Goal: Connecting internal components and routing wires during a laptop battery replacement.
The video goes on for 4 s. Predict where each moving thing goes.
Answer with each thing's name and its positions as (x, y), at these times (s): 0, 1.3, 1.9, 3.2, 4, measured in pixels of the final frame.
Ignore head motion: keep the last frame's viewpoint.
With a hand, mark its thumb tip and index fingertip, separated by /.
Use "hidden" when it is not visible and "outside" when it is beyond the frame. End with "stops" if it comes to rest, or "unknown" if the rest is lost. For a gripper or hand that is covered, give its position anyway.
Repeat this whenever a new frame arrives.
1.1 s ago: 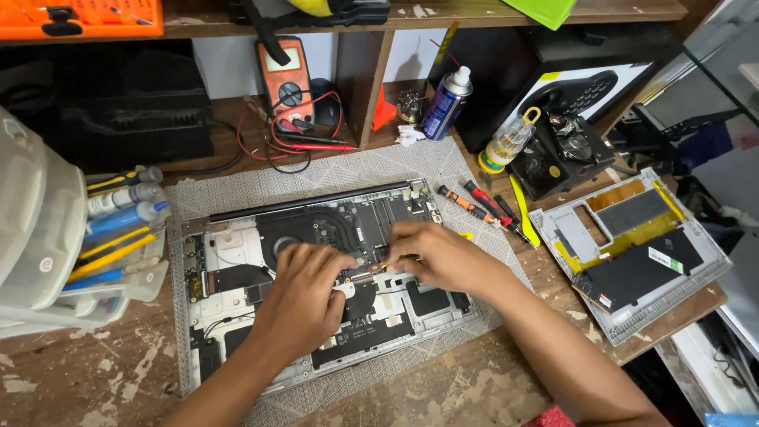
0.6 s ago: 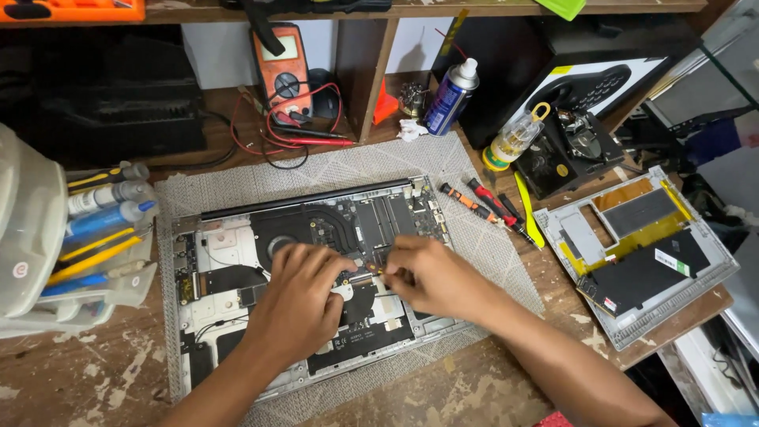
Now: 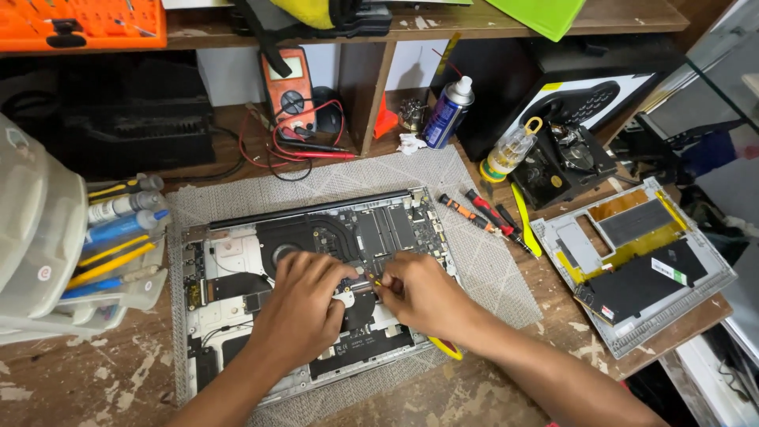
yellow plastic pry tool: (439, 343) (443, 270) hidden (381, 277) (463, 262)
right hand: (383, 291)/(385, 303) (365, 286)/(360, 292) (370, 295)/(361, 305) (397, 280)/(399, 288) (386, 285)/(385, 293)

